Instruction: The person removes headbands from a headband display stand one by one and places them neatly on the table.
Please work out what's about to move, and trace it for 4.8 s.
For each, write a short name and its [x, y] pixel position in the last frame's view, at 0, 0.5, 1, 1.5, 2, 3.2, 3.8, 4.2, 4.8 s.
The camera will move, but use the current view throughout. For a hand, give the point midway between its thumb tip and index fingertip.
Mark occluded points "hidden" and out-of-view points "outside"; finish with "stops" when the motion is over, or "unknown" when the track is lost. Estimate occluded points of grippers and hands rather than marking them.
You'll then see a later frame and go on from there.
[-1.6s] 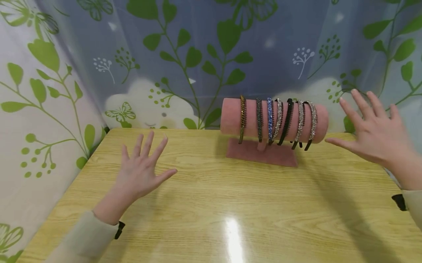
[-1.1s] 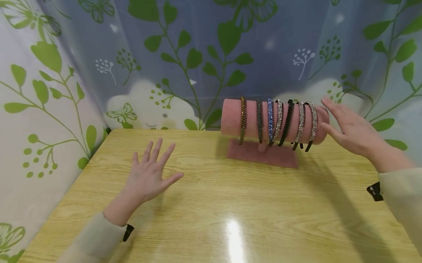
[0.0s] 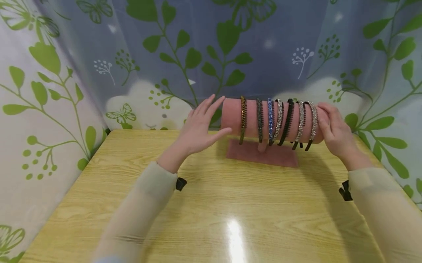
gold beaded headband: [243, 119] [243, 119] [243, 119] [243, 119] [236, 118] [239, 117] [231, 117] [227, 118] [201, 128]
left hand: [227, 114] [245, 104] [248, 105] [247, 111] [238, 110] [238, 110] [229, 109] [224, 110] [197, 122]

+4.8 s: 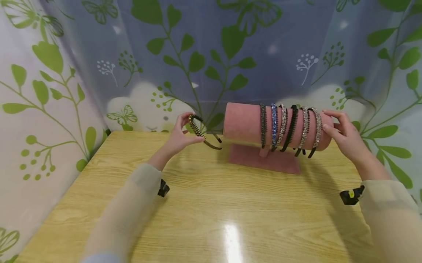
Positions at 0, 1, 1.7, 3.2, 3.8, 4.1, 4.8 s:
gold beaded headband: [203, 131] [130, 153] [134, 176] [134, 183] [130, 167] [128, 161] [128, 161]
left hand: [199, 125] [137, 139] [150, 165] [127, 176] [122, 164] [120, 158] [134, 141]

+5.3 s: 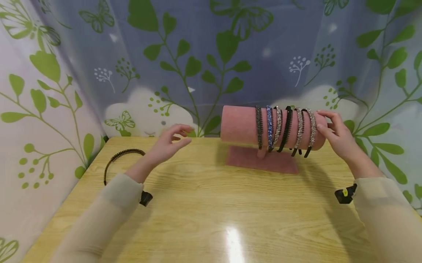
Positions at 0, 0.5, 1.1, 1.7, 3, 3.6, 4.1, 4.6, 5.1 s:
dark gray beaded headband: [259, 127] [259, 127] [259, 127] [256, 128] [229, 124] [222, 125] [214, 131] [197, 133] [170, 135]
left hand: [194, 134] [234, 119] [262, 117] [257, 123] [233, 121] [226, 120] [210, 125] [191, 128] [166, 126]

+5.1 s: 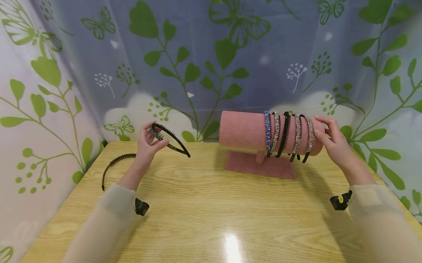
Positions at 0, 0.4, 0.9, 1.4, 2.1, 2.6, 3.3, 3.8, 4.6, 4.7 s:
dark gray beaded headband: [169, 140] [163, 149] [167, 164] [166, 176] [164, 182] [162, 181] [161, 180] [162, 175] [161, 171] [158, 170]
left hand: [165, 131] [165, 135] [178, 150] [181, 166] [181, 168] [158, 170] [152, 183] [155, 182] [156, 174] [159, 169]

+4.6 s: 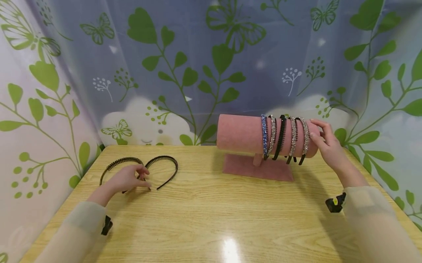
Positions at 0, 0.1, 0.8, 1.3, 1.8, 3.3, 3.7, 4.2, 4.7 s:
blue beaded headband: [264, 136] [264, 136] [264, 136] [264, 136] [264, 135] [226, 133] [226, 133] [225, 133] [216, 133]
left hand: [154, 177] [157, 172] [212, 132] [246, 122] [264, 123] [228, 125] [229, 129] [228, 128] [219, 129]

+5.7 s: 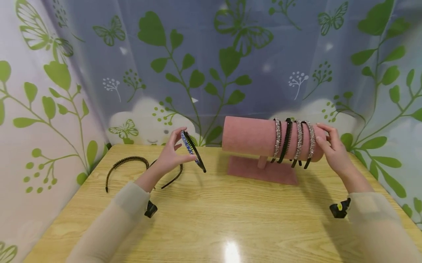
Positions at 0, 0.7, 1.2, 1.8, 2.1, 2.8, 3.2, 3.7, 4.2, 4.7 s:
blue beaded headband: [193, 150] [194, 164] [196, 178] [201, 187] [201, 188] [200, 189] [200, 189] [199, 189] [206, 188] [203, 178]
left hand: [193, 140] [201, 151] [206, 168] [214, 180] [216, 183] [202, 174] [183, 181] [182, 191] [188, 193] [192, 188]

